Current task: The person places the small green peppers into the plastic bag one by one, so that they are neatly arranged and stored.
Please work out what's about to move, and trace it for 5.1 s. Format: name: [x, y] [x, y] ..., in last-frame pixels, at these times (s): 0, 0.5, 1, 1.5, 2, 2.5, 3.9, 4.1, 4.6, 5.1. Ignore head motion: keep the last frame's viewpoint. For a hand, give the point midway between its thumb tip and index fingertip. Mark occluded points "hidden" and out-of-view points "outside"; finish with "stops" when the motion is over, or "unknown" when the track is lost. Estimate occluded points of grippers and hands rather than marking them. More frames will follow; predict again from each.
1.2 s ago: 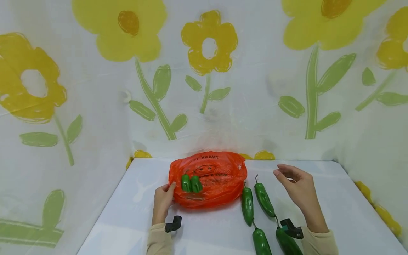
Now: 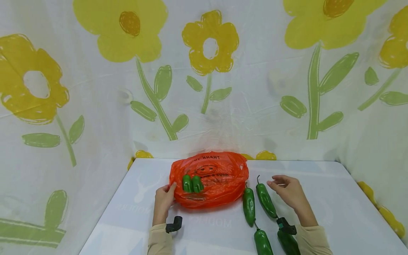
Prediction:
small green pepper: [266, 200] [266, 200] [266, 200] [266, 200] [266, 200] [265, 201] [266, 197] [266, 195] [265, 192] [263, 188]
right hand: [270, 181] [269, 186] [266, 191] [266, 194] [266, 195] [266, 195] [268, 193] [267, 191] [266, 187] [265, 184]

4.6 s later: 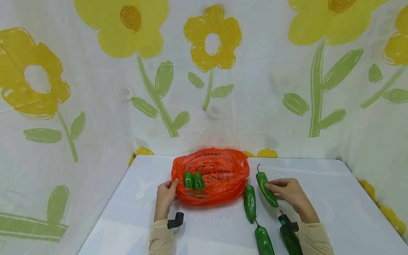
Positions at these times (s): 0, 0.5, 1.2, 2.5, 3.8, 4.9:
small green pepper: [266, 189] [265, 186] [258, 183] [225, 165] [213, 167] [210, 174]
right hand: [267, 185] [266, 182] [259, 178] [225, 161] [212, 165] [210, 172]

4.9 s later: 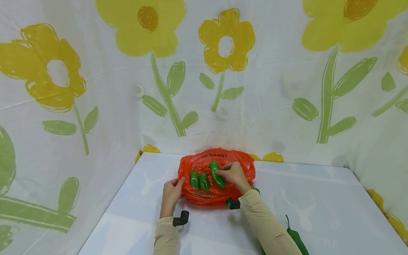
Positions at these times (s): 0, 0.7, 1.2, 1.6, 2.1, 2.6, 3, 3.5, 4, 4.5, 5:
right hand: [216, 173] [215, 177] [215, 179] [214, 180] [213, 182] [212, 182] [213, 180] [219, 171] [238, 175] [262, 178] [289, 190]

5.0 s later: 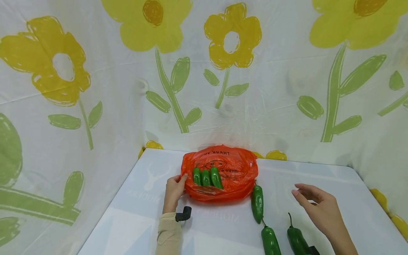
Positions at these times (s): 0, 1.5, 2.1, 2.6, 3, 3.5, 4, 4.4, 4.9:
small green pepper: [298, 242] [298, 242] [297, 242] [296, 242] [296, 241] [297, 240] [299, 236] [298, 230] [292, 222]
right hand: [293, 189] [303, 234] [302, 243] [299, 245] [298, 246] [300, 241] [300, 231] [299, 224] [293, 214]

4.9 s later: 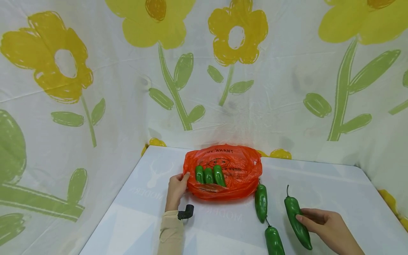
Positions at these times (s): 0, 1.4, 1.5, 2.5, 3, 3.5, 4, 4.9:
small green pepper: [297, 222] [281, 192] [281, 191] [266, 177] [257, 172] [249, 169] [242, 167] [233, 168]
right hand: [297, 214] [282, 186] [281, 185] [268, 171] [258, 167] [250, 164] [242, 163] [234, 164]

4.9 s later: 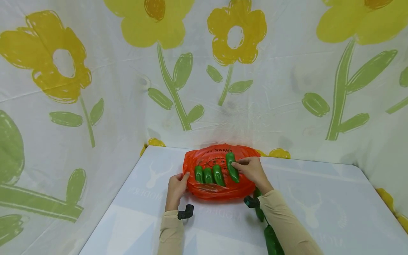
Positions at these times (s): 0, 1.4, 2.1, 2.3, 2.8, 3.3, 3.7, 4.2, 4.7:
small green pepper: [232, 167] [228, 173] stops
right hand: [233, 164] [229, 171] [226, 175] [226, 176] [226, 177] [226, 177] [228, 173] [239, 165] [251, 166]

